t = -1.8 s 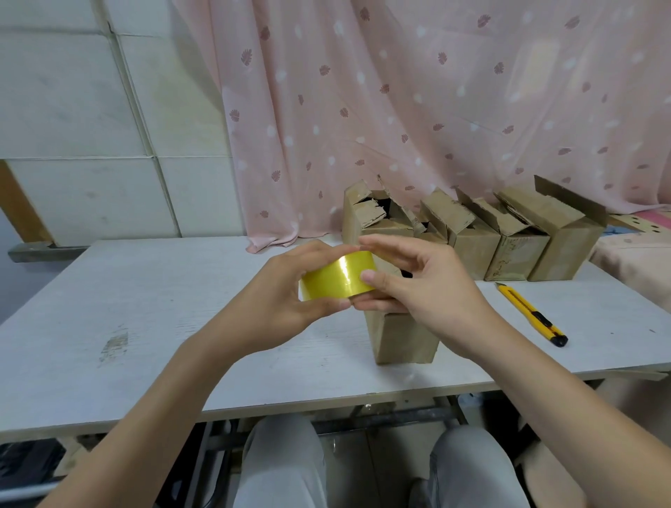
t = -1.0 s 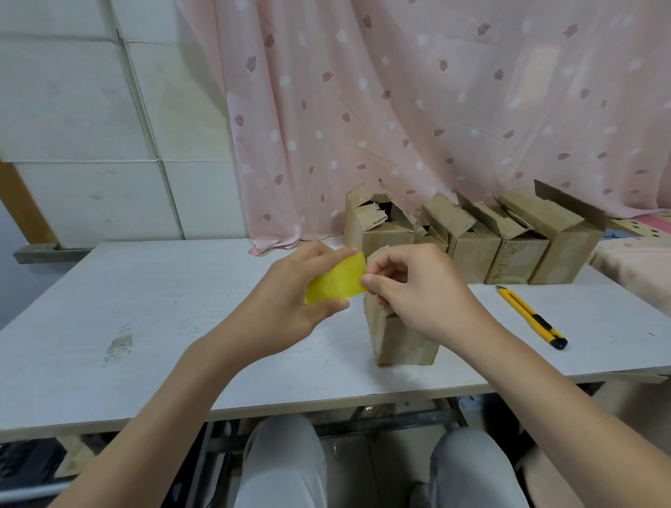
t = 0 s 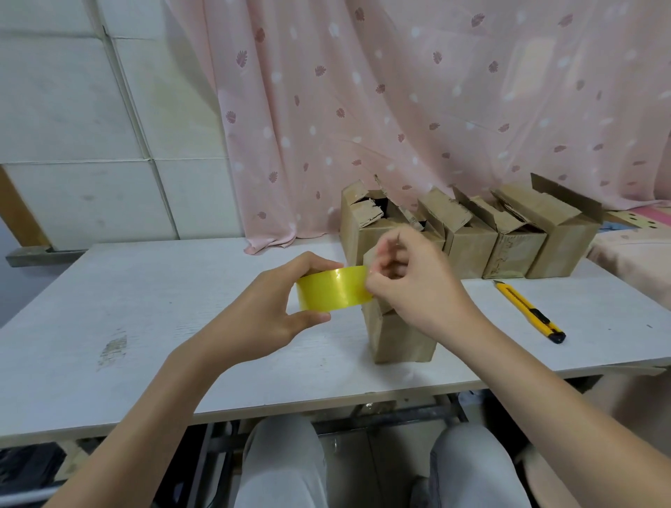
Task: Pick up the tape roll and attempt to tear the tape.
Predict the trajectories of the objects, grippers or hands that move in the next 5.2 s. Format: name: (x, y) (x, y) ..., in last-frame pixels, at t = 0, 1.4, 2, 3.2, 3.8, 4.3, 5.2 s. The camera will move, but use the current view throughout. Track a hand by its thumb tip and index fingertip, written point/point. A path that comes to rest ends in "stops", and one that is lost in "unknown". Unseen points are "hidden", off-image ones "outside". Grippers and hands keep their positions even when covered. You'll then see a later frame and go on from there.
yellow tape roll: (334, 288) (324, 284) (320, 267) (304, 300) stops
small cardboard box: (401, 323) (401, 323) (401, 323) (404, 312) (405, 312) (405, 311) (422, 314)
left hand: (329, 313)/(340, 269) (319, 314)/(321, 269) (337, 292)/(326, 254) (314, 315)/(320, 301) (406, 288)/(386, 255) (417, 293)/(380, 255) (397, 302)/(413, 271)
right hand: (371, 278)/(375, 263) (349, 260)/(349, 250) (334, 274)/(337, 257) (416, 257)/(407, 269) (416, 287)/(415, 288) (403, 277)/(421, 291) (423, 288)/(419, 263)

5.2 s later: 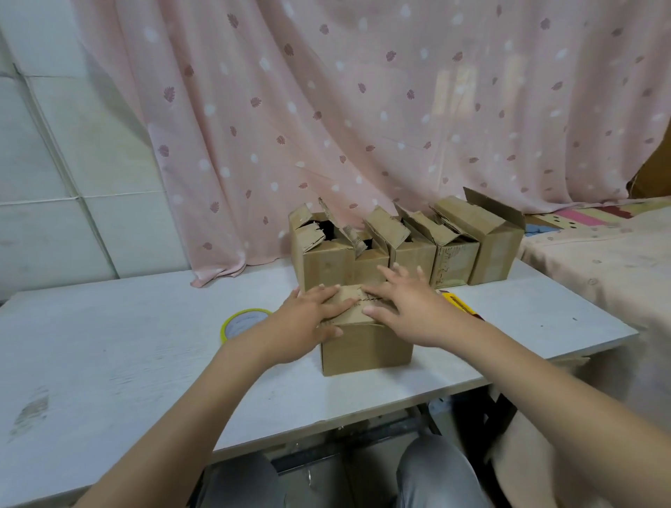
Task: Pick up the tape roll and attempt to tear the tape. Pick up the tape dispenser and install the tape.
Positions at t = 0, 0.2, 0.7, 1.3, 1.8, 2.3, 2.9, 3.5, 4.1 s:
small cardboard box: (365, 332) (363, 328) (361, 325) (374, 322) (383, 314) (383, 314) (380, 316) (375, 320) (375, 320)
orange and blue tape dispenser: hidden hidden (579, 308) (579, 308) (579, 308) (568, 305) (560, 295) (478, 239) (316, 254)
left hand: (340, 323)/(354, 290) (335, 317)/(351, 288) (349, 326)/(348, 289) (366, 323)/(361, 288) (373, 318)/(370, 279) (374, 317)/(369, 278) (373, 318)/(367, 277) (430, 281)/(400, 211) (343, 274)/(322, 208)
right hand: (364, 306)/(360, 281) (362, 316)/(364, 282) (365, 319)/(363, 283) (381, 301)/(379, 279) (496, 279)/(502, 277) (532, 317)/(532, 276) (531, 292)/(536, 273) (437, 224)/(430, 207) (330, 237)/(319, 221)

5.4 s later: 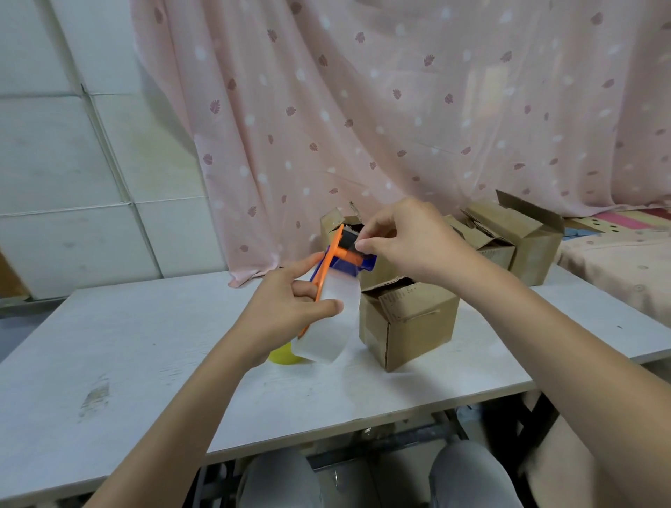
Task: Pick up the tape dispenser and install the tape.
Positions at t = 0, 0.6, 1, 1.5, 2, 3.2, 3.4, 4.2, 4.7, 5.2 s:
orange and blue tape dispenser: (331, 299) (340, 307) (318, 324) (330, 346) (330, 343) (324, 339) (327, 344) (296, 312) (315, 264) (329, 247)
left hand: (340, 298)/(331, 243) (333, 281)/(328, 259) (321, 313)/(307, 295) (309, 321)/(310, 321) (313, 342)/(320, 322) (322, 348)/(335, 321) (321, 350)/(337, 323) (299, 317)/(305, 304) (291, 248)/(338, 217) (297, 227)/(353, 206)
right hand: (359, 241)/(356, 246) (359, 237)/(362, 243) (331, 258)/(338, 260) (334, 277)/(338, 287) (338, 277)/(339, 288) (359, 240)/(362, 247) (360, 243)/(361, 251) (365, 229)/(363, 234) (398, 251)/(383, 254) (425, 252)/(412, 247)

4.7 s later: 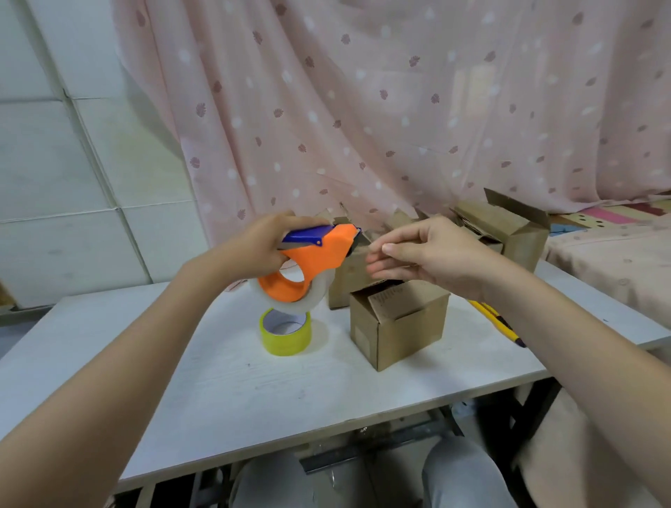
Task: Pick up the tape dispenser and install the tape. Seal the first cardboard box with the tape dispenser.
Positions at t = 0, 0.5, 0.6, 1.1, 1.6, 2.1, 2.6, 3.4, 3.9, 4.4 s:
small cardboard box: (398, 322) (398, 322) (398, 322) (373, 326) (368, 341) stops
orange and blue tape dispenser: (302, 266) (313, 250) (307, 249) (295, 253) (292, 258) (300, 262) (303, 283) (282, 303) (284, 306) (292, 320)
left hand: (279, 250)/(326, 218) (285, 229)/(341, 207) (280, 225)/(337, 204) (261, 231)/(319, 206) (257, 237)/(312, 203) (269, 245)/(323, 208) (268, 267)/(315, 231) (243, 286)/(294, 258) (251, 292)/(300, 265) (254, 320)/(304, 287)
right hand: (385, 252)/(370, 255) (412, 252)/(399, 247) (430, 246)/(426, 244) (368, 332)/(391, 266) (378, 268)/(371, 258) (366, 263)/(361, 272) (373, 270)/(374, 277) (407, 293)/(407, 299) (410, 300)/(414, 305) (409, 328)/(415, 332)

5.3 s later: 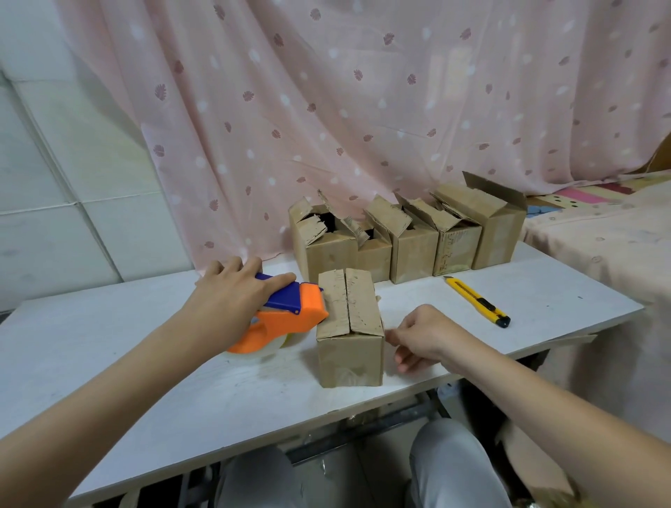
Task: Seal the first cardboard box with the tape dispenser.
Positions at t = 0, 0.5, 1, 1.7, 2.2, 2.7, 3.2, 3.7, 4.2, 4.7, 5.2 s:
small cardboard box: (350, 330) (367, 322) stops
orange and blue tape dispenser: (275, 316) (300, 314) (297, 319) (288, 320) (251, 337) (248, 352) (238, 352) (235, 350) (232, 351) (248, 340) (210, 330)
left hand: (249, 304)/(294, 267) (276, 303)/(308, 261) (276, 306)/(308, 264) (267, 314)/(312, 267) (219, 349)/(266, 288) (230, 350)/(276, 294) (242, 352)/(266, 299) (224, 353)/(271, 305) (224, 348)/(280, 310) (259, 324)/(304, 310) (219, 311)/(264, 291)
right hand: (380, 328)/(391, 348) (352, 307)/(355, 302) (349, 328)/(352, 285) (342, 323)/(353, 302) (347, 330)/(342, 287) (336, 333)/(335, 292) (336, 329)/(335, 294) stops

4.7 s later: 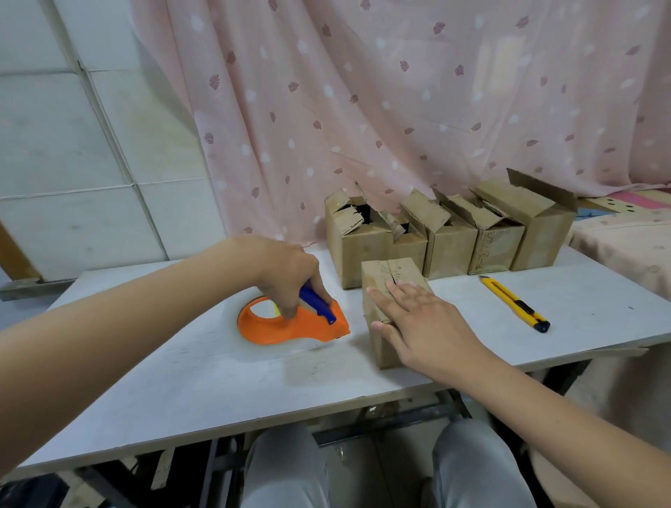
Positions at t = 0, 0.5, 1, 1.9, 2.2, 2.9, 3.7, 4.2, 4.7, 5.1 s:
small cardboard box: (397, 312) (397, 312) (397, 315) (401, 316) (400, 316) (398, 315) (402, 316) (395, 320) (385, 320) (381, 319)
orange and blue tape dispenser: (288, 319) (255, 307) (215, 292) (223, 321) stops
left hand: (296, 307)/(339, 297) (260, 291)/(302, 276) (212, 296)/(239, 257) (366, 296)/(375, 274) (368, 294)/(372, 272) (370, 334)/(361, 311) (397, 302)/(379, 317) (391, 293)/(373, 310) (379, 299)/(371, 310) (353, 272)/(331, 285)
right hand: (374, 319)/(369, 284) (375, 316)/(371, 285) (372, 317)/(384, 286) (368, 321)/(385, 300) (371, 319)/(387, 299) (373, 306)/(384, 298) (401, 290)/(410, 286) (389, 292)/(407, 313) (378, 295)/(398, 308) (381, 267)/(389, 259)

